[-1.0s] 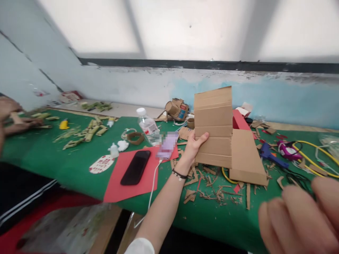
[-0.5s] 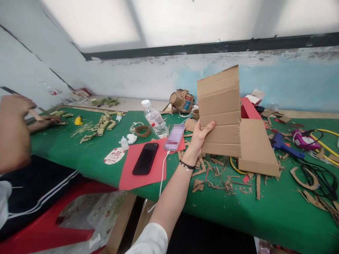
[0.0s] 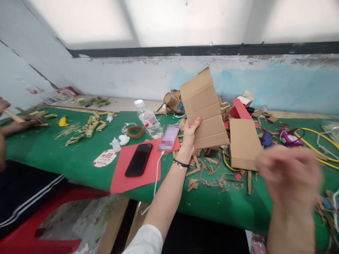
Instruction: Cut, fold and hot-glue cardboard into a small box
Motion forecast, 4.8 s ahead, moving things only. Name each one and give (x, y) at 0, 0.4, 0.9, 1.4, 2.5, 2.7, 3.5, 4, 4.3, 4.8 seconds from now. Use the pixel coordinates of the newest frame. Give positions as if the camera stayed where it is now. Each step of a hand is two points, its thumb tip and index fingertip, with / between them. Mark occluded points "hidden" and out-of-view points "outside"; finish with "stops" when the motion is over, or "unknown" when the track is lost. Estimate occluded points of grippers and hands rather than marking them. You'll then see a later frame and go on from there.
creased cardboard sheet: (204, 111) (200, 110) (205, 114) (215, 110) (213, 111) (212, 111) (220, 116) stops
yellow-handled scissors: (227, 162) (227, 162) (227, 162) (232, 166) (250, 136) (257, 125) (251, 121) (253, 120) (249, 122) (245, 125)
plain folded cardboard piece: (244, 143) (255, 141) (258, 148) (257, 148) (261, 148) stops
left hand: (200, 118)/(198, 113) (196, 117)/(194, 113) (205, 120)/(201, 115) (213, 117)/(209, 110) (210, 116)/(206, 111) (211, 118)/(206, 113) (220, 125)/(214, 117) stops

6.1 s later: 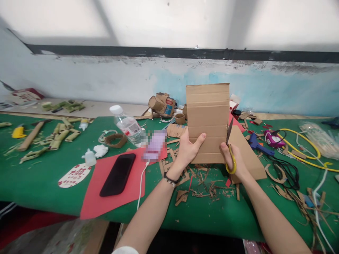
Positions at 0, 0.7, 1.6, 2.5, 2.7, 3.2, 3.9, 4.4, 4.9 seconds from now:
creased cardboard sheet: (208, 124) (213, 126) (212, 126) (205, 138) (205, 138) (204, 138) (212, 144) stops
left hand: (207, 133)/(201, 124) (211, 137)/(204, 124) (207, 135)/(204, 125) (200, 130)/(199, 127) (201, 130)/(200, 128) (200, 130)/(199, 128) (209, 137)/(208, 132) (205, 133)/(205, 131) (208, 136)/(207, 133)
right hand: (220, 142)/(217, 149) (224, 140)/(217, 145) (222, 142)/(225, 154) (218, 143)/(216, 153) (217, 143)/(215, 151) (216, 144)/(222, 156) (223, 141)/(214, 140) (219, 143)/(212, 140) (220, 142)/(215, 143)

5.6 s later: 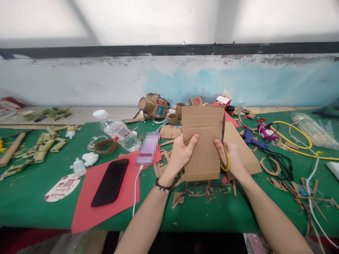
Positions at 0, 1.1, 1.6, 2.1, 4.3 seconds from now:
creased cardboard sheet: (202, 143) (206, 146) (204, 144) (208, 149) (225, 132)
yellow-handled scissors: (225, 146) (229, 146) (229, 146) (233, 142) (254, 136)
left hand: (199, 135)/(198, 131) (203, 137)/(202, 132) (200, 136)/(200, 132) (205, 141)/(205, 136) (225, 164)/(216, 132)
right hand: (214, 140)/(218, 153) (218, 138)/(211, 136) (220, 136)/(209, 136) (225, 134)/(214, 135) (242, 129)/(239, 129)

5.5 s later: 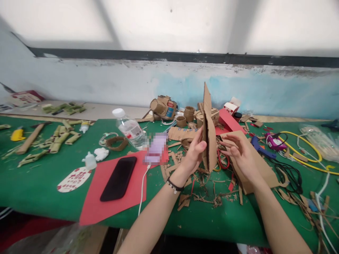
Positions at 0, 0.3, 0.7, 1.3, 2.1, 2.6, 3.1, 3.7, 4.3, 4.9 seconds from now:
creased cardboard sheet: (209, 131) (229, 135) (230, 138) (228, 142) (225, 152) (215, 150) (224, 141) (217, 137) (222, 141) (224, 142)
left hand: (206, 140)/(208, 126) (231, 166)/(224, 132) (225, 157)/(223, 134) (223, 158)/(219, 128) (224, 153)/(218, 129) (213, 145)/(213, 128) (219, 146)/(217, 131) (211, 138)/(200, 126) (216, 145)/(207, 138) (218, 145)/(206, 133)
right hand: (230, 146)/(226, 138) (232, 164)/(226, 132) unknown

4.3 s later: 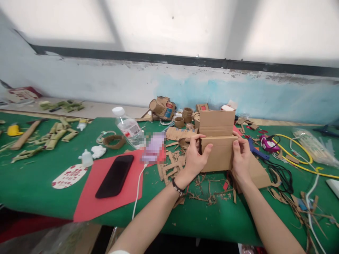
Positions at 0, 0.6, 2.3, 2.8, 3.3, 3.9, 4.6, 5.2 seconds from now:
creased cardboard sheet: (217, 141) (219, 142) (233, 139) (228, 137) (213, 148) (179, 123) (184, 120) (194, 127)
yellow-handled scissors: hidden hidden hidden hidden hidden (209, 159) (227, 143) (241, 145)
plain folded cardboard piece: (256, 170) (256, 170) (256, 170) (256, 170) (256, 170) (256, 170) (265, 178) (249, 174)
left hand: (212, 144)/(204, 137) (213, 144)/(203, 132) (226, 156)/(215, 137) (213, 142)/(208, 132) (206, 138)/(203, 130) (163, 123)/(157, 116) (173, 122)/(170, 118) (174, 137)/(172, 117)
right hand: (235, 142)/(233, 143) (240, 139)/(237, 134) (257, 138)/(247, 135) (249, 137)/(242, 138) (234, 144)/(231, 137) (209, 157)/(212, 151) (225, 145)/(230, 141) (231, 150)/(238, 142)

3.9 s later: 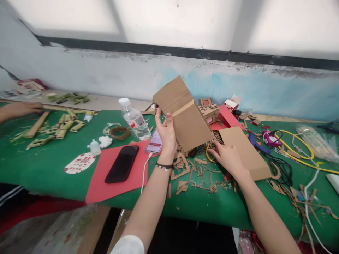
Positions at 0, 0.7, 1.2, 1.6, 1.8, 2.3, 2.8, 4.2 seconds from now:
creased cardboard sheet: (183, 114) (188, 112) (197, 119) (202, 122) (206, 124) (208, 127) (210, 127) (216, 132)
yellow-handled scissors: (211, 152) (229, 136) (243, 137) (234, 139) (229, 140) (229, 140) (230, 141) (229, 142)
plain folded cardboard piece: (246, 152) (266, 165) (250, 162) stops
left hand: (168, 113)/(162, 108) (178, 113)/(174, 110) (179, 127)/(176, 109) (190, 131)/(183, 113) (195, 136)/(188, 120) (197, 139)/(190, 122) (197, 140)/(191, 123) (203, 145)/(197, 130)
right hand: (211, 150)/(214, 144) (227, 137)/(232, 135) (233, 142)/(240, 135) unknown

